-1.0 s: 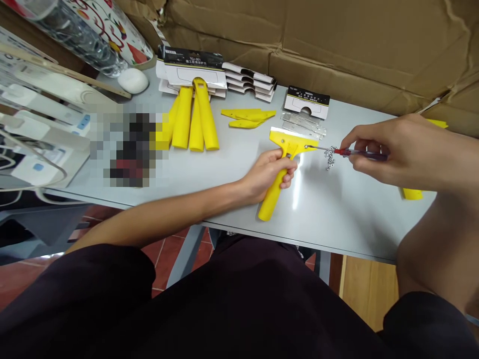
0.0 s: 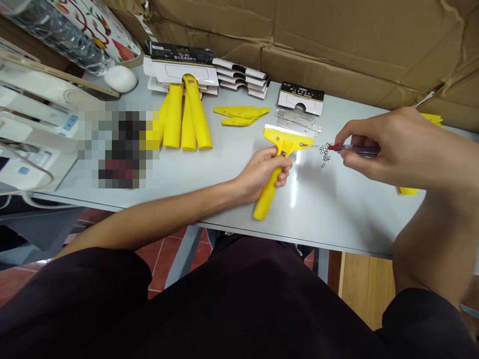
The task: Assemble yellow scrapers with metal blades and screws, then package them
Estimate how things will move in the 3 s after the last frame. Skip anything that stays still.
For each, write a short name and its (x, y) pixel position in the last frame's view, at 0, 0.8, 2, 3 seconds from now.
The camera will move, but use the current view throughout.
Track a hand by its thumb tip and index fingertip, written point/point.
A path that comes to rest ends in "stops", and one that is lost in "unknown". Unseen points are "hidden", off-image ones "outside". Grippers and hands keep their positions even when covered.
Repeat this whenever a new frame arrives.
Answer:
screwdriver with clear and red handle: (344, 148) (341, 145) (329, 137) (333, 146)
left hand: (293, 164)/(283, 163) (295, 164)/(284, 163) (299, 154)/(284, 162) (297, 157)/(286, 164)
right hand: (345, 152)/(337, 154) (330, 139)/(325, 139) (336, 139)/(315, 131) (331, 140)/(339, 137)

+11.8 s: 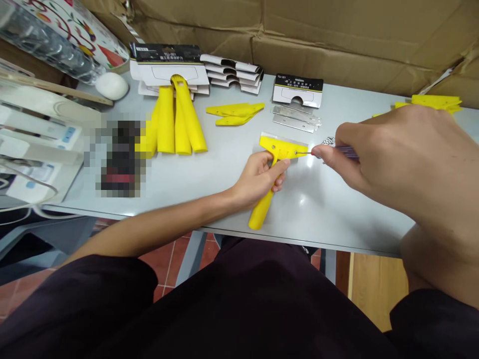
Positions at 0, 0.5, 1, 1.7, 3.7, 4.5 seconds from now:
right hand: (326, 149)/(347, 158) (327, 155)/(336, 166) (328, 152)/(340, 176) (328, 158)/(332, 162) (328, 154)/(329, 163) (329, 150)/(337, 161)

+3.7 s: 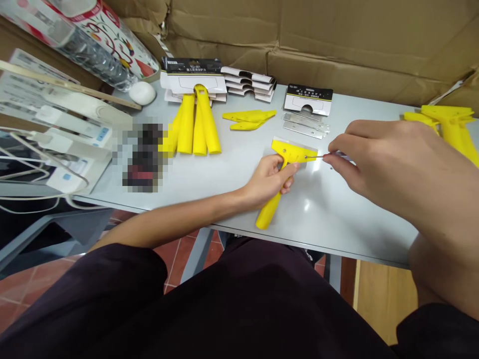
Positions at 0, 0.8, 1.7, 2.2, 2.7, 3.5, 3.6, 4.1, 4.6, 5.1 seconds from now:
yellow scraper with metal blade: (281, 179) (280, 179) (280, 179) (280, 179) (280, 179) (280, 179) (281, 178) (282, 174) (282, 175) (296, 170)
screwdriver with clear and red handle: (335, 157) (339, 157) (339, 163) (338, 163) (339, 162) (339, 164) (342, 164) (383, 147) (376, 152) (377, 154)
left hand: (302, 163)/(295, 169) (306, 164)/(295, 170) (300, 163)/(294, 170) (300, 163)/(294, 170) (307, 165)/(295, 171) (305, 164)/(294, 171) (301, 163)/(294, 168) (301, 160)/(301, 166) (304, 160)/(298, 175) (308, 161)/(301, 140)
right hand: (336, 159)/(337, 167) (337, 155)/(344, 166) (335, 161)/(343, 168) (331, 164)/(341, 169) (338, 166)/(351, 183) (337, 166)/(344, 178) (339, 165)/(338, 175) (378, 147)/(369, 142) (367, 153)/(365, 149) (362, 150)/(352, 149)

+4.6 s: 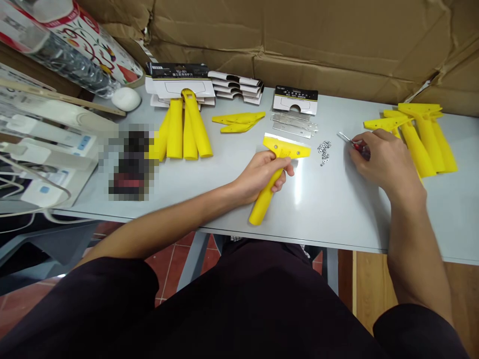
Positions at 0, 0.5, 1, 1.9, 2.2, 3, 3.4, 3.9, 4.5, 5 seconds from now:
yellow scraper with metal blade: (274, 174) (287, 168) (283, 170) (283, 171) (283, 172) (285, 180) stops
small metal nut: hidden hidden hidden hidden (327, 161) (309, 159) (306, 161) (306, 161) (308, 162) (305, 159)
left hand: (295, 158)/(289, 173) (297, 159)/(291, 139) (296, 158)/(289, 151) (299, 163)/(291, 152) (300, 165)/(292, 153) (304, 179)/(298, 160) stops
right hand: (353, 149)/(351, 145) (348, 146)/(339, 146) (339, 151)/(331, 150) (332, 162)/(325, 165) (333, 160)/(328, 164) (311, 159)/(308, 161) (307, 163)/(305, 163) (308, 164)/(307, 165) (306, 162)/(308, 148) (316, 160)/(305, 163)

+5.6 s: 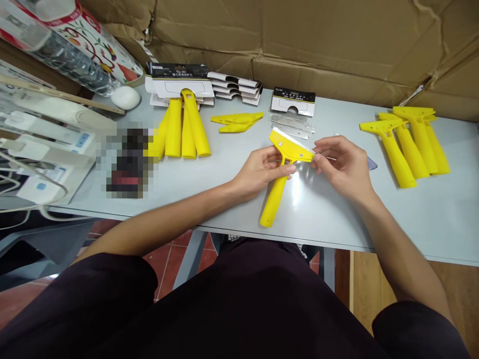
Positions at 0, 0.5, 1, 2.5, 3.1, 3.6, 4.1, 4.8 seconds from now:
yellow scraper with metal blade: (282, 174) (280, 166) (281, 166) (283, 161) (278, 162) (276, 157) (281, 164) (281, 165)
left hand: (300, 172)/(296, 156) (292, 174)/(294, 136) (282, 170)/(300, 151) (282, 170)/(300, 154) (292, 156)/(296, 129) (280, 144)/(284, 125) (284, 151)/(286, 138) (288, 156)/(283, 142)
right hand: (314, 156)/(314, 147) (310, 158)/(315, 152) (308, 160)/(317, 152) (307, 158)/(319, 153) (329, 145)/(333, 146) (319, 168)/(312, 170) (324, 165)/(313, 168) (282, 137)/(282, 134)

